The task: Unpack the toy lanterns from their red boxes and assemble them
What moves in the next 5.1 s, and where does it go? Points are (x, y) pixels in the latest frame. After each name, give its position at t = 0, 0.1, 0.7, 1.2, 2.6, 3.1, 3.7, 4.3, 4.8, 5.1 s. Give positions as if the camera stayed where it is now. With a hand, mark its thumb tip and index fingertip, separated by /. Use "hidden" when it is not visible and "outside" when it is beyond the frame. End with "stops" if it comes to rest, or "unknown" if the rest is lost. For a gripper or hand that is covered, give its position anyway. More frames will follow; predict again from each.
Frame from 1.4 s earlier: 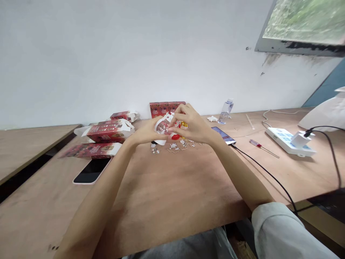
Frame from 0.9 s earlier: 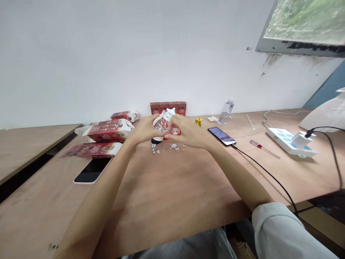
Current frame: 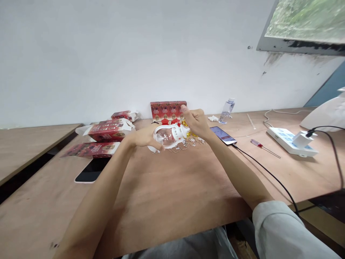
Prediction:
white toy lantern: (169, 135) (169, 137) (168, 138) (165, 130) (120, 110) (117, 107) (125, 110) (154, 120) (156, 122) (136, 121)
small white battery cover: hidden hidden hidden hidden (114, 97) (110, 94) (122, 99) (154, 120) (157, 122) (139, 118)
left hand: (166, 149)/(172, 136) (166, 151)/(171, 139) (164, 152)/(171, 142) (164, 140)/(164, 129) (130, 106)/(110, 89) (126, 104)/(104, 82) (137, 109)/(118, 86) (159, 128)/(163, 104) (154, 126)/(161, 110) (140, 126)/(144, 114)
right hand: (181, 107)/(194, 123) (179, 108)/(191, 126) (175, 113)/(189, 129) (185, 104)/(185, 120) (153, 188)/(152, 185) (159, 172)/(157, 169) (151, 165)/(152, 162) (157, 117)/(158, 118) (161, 119)/(162, 124) (158, 145)/(160, 147)

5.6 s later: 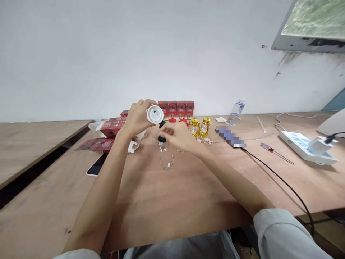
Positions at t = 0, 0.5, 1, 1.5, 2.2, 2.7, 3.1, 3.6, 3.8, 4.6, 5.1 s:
white toy lantern: (154, 115) (165, 122) (168, 123) (167, 120) (168, 119) (169, 119) (169, 121) (168, 125) (165, 120) (161, 112) (156, 148)
small white battery cover: (155, 114) (166, 121) (167, 120) (167, 119) (169, 119) (170, 119) (171, 120) (173, 123) (187, 118) (255, 181) (170, 157)
left hand: (156, 119)/(157, 107) (167, 123)/(169, 118) (167, 121)/(171, 120) (169, 122)/(169, 114) (171, 121)/(169, 113) (171, 121)/(170, 113) (171, 122)/(171, 116) (169, 127)/(169, 121) (166, 125)/(166, 116) (165, 116)/(162, 106) (159, 147)/(159, 142)
right hand: (163, 135)/(160, 137) (168, 125)/(167, 128) (172, 128)/(171, 130) (168, 122)/(169, 116) (168, 120)/(170, 117) (169, 120)/(171, 116) (172, 120)/(170, 118) (172, 122)/(171, 122) (187, 119)/(185, 119) (249, 180)/(258, 187) (169, 156)/(170, 159)

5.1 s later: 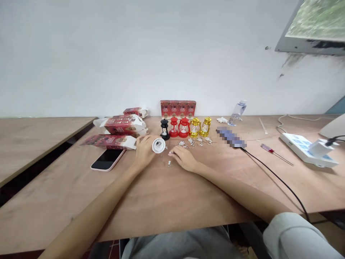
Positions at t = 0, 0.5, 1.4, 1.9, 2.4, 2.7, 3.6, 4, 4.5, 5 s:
white toy lantern: (157, 145) (161, 150) stops
small white battery cover: (171, 154) (166, 162) stops
left hand: (160, 144)/(161, 139) (166, 149)/(167, 146) (167, 149)/(167, 145) (166, 148)/(166, 145) (166, 149)/(166, 145) (165, 149)/(167, 147) (165, 149)/(166, 147) stops
right hand: (170, 153)/(170, 157) (169, 152)/(169, 152) (167, 151)/(168, 152) (168, 150)/(167, 151) (168, 152)/(167, 145) (169, 153)/(167, 146) (169, 152)/(167, 152) stops

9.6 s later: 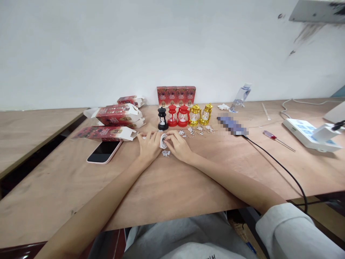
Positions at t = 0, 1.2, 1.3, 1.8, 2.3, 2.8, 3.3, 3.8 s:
white toy lantern: (158, 140) (159, 141) (159, 141) (154, 138) (141, 134) (156, 129) (154, 135) (151, 137)
left hand: (163, 139)/(162, 136) (163, 138)/(162, 137) (163, 138)/(163, 137) (164, 140)/(170, 140) (153, 131)/(159, 128) (165, 133)/(165, 137) (160, 143)/(164, 144) (157, 147)/(165, 149)
right hand: (166, 142)/(165, 142) (168, 143)/(167, 144) (168, 142)/(167, 142) (174, 138)/(172, 137) (171, 149)/(167, 141) (164, 161)/(162, 153) (165, 129)/(171, 116) (159, 121)/(164, 117)

